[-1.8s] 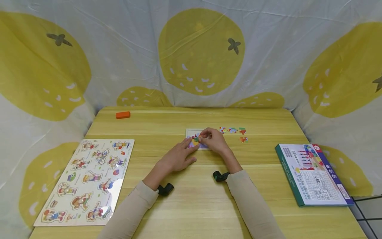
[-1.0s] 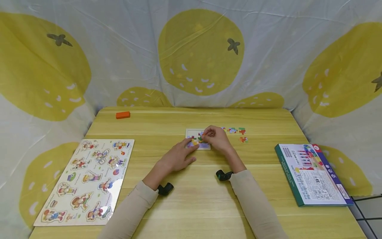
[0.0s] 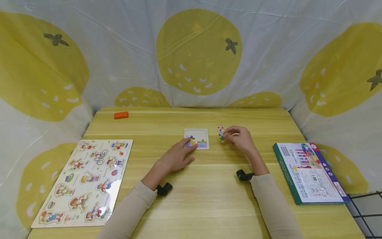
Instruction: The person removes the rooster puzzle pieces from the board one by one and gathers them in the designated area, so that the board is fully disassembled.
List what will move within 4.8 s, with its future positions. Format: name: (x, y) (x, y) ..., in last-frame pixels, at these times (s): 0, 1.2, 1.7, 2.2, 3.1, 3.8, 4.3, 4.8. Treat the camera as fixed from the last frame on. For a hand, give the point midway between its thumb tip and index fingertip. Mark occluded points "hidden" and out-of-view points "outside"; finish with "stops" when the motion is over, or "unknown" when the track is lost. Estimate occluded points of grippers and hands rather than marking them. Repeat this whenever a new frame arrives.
multicolored puzzle piece with green and purple: (221, 137) (232, 138) stops
right hand: (220, 135) (230, 137) (231, 136) (223, 134) (195, 135) (191, 136) (188, 137) (188, 138)

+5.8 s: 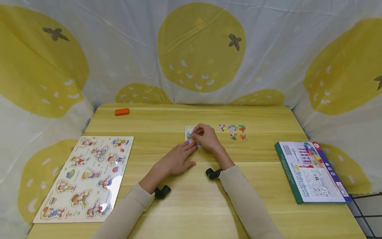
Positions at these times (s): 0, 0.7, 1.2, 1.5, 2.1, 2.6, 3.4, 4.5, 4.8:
light blue, red and yellow puzzle piece: (190, 135) (205, 133) (221, 133) (223, 135) (224, 134) (223, 134) hidden hidden hidden
right hand: (188, 134) (203, 131) (220, 133) (221, 134) (222, 134) (222, 133) (208, 139) (201, 140) (201, 141)

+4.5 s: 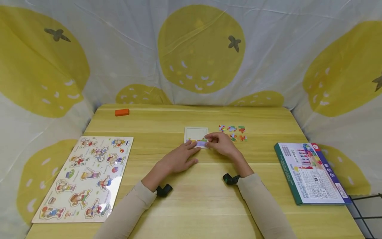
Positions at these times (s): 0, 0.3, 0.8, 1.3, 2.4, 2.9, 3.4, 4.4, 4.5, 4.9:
purple corner puzzle piece with green edge: (202, 143) (202, 143) (201, 143) (203, 142) (219, 140) (236, 145) (244, 148) stops
right hand: (201, 141) (201, 142) (200, 141) (200, 140) (215, 139) (233, 142) (242, 145) (245, 147) (245, 146) (237, 140)

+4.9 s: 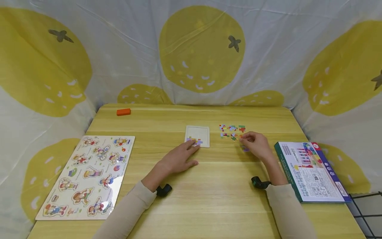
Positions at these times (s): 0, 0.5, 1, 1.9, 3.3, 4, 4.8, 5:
yellow and purple puzzle piece: (198, 141) (198, 141) (198, 141) (198, 141) (196, 141) (200, 140) (222, 140) (228, 141)
right hand: (237, 140) (219, 137) (204, 138) (197, 140) (195, 141) (200, 140) (221, 139) (226, 140)

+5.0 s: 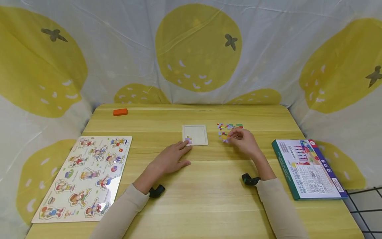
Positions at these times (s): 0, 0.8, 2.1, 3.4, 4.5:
yellow and purple puzzle piece: (226, 140) (233, 145) stops
right hand: (224, 138) (232, 143) (224, 139) (189, 138) (186, 139)

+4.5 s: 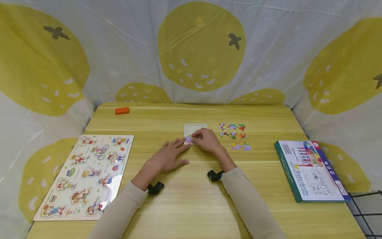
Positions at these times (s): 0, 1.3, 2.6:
purple corner puzzle piece with green tab: (189, 139) (189, 138) (223, 142)
right hand: (188, 138) (187, 137) (221, 141)

